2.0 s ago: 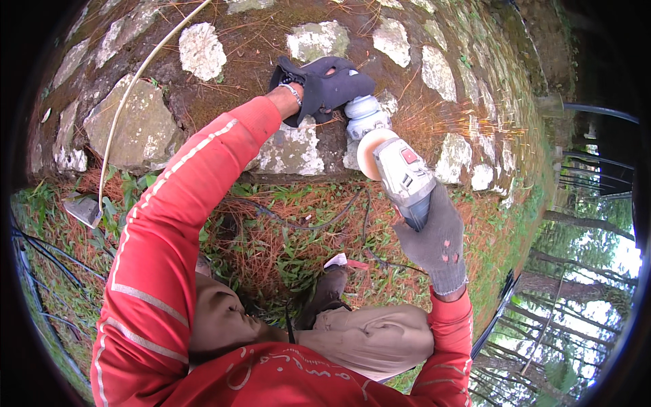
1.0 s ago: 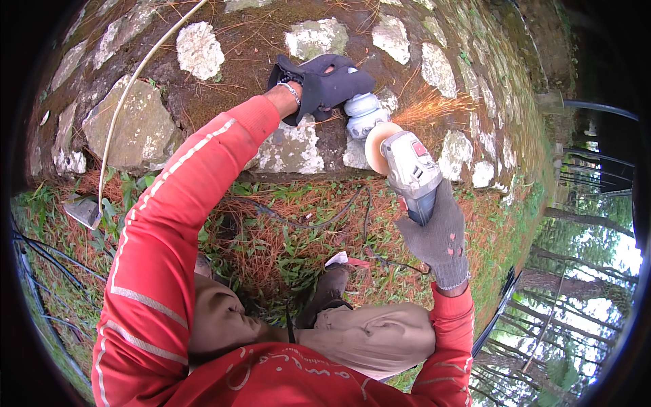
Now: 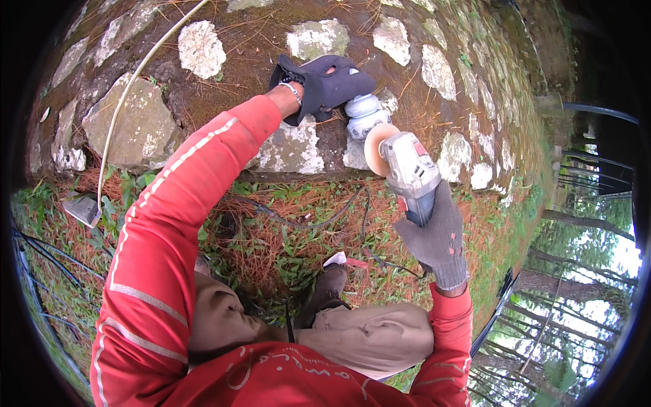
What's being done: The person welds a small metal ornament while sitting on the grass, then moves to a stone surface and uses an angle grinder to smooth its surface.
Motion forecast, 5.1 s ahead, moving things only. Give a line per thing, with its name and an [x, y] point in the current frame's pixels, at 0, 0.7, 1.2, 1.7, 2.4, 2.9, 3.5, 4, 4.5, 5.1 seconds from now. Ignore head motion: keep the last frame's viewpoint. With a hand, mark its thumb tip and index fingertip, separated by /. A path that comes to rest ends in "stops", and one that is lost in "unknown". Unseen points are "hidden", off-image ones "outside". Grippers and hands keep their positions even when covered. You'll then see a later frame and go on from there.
gray corded angle grinder: [411, 175] [428, 188] [412, 178] [404, 179] [403, 178] [410, 174] [408, 175] [431, 184] [413, 185] [404, 183]
left hand: [357, 87]/[359, 66] [381, 67]/[372, 78] [346, 81]/[354, 58] [354, 94]/[373, 74] [348, 93]/[363, 71] [345, 90]/[360, 66] [345, 90]/[357, 68] [377, 86]/[362, 80] [358, 88]/[352, 83] [363, 101]/[363, 84]
right hand: [405, 216]/[425, 180] [419, 234]/[438, 198] [406, 221]/[426, 184] [404, 220]/[421, 181] [406, 218]/[423, 177] [408, 215]/[426, 176] [405, 219]/[424, 184] [419, 228]/[438, 198] [405, 230]/[424, 191] [403, 225]/[422, 184]

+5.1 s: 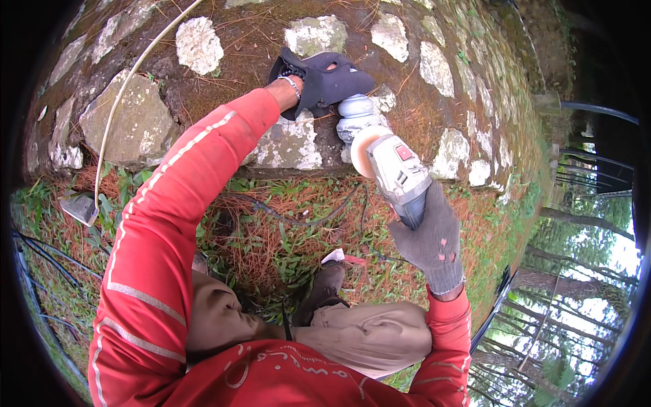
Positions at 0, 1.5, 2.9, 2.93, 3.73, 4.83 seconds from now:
silver metal finial ornament: [358, 115] [351, 111] [359, 114] [360, 114] [349, 116] [320, 35]
gray corded angle grinder: [400, 177] [396, 175] [397, 177] [396, 178] [426, 185] [466, 202]
left hand: [357, 95]/[357, 78] [335, 81]/[340, 62] [358, 82]/[356, 82] [359, 82]/[356, 82] [351, 80]/[350, 73] outside
right hand: [399, 220]/[418, 177] [392, 219]/[409, 177] [404, 217]/[418, 174] [403, 218]/[417, 174] [419, 230]/[435, 198] [466, 210]/[459, 193]

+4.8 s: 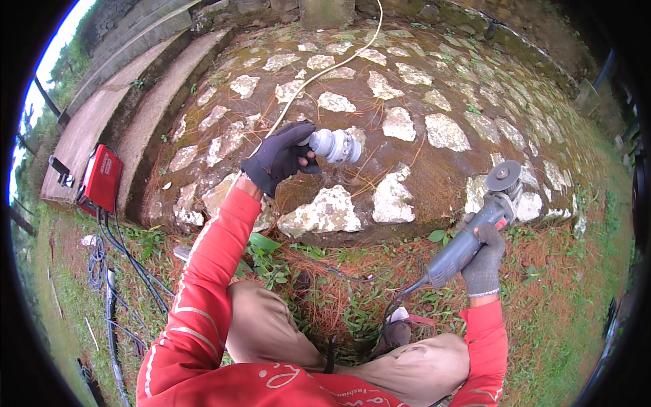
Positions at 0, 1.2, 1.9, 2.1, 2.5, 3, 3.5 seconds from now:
silver metal finial ornament: [332, 146] [322, 165] [322, 166] [326, 173] stops
gray corded angle grinder: [480, 224] [410, 184] [413, 185] [418, 185] [420, 186] [417, 191] [417, 193]
left hand: [303, 127]/[314, 128] [294, 202]/[288, 172] [306, 205]/[283, 166] stops
right hand: [480, 229]/[474, 219] [405, 185]/[408, 180] [411, 176]/[409, 180] [417, 176]/[411, 179] [415, 174]/[411, 178] [411, 177]/[423, 184] [409, 176]/[423, 183]

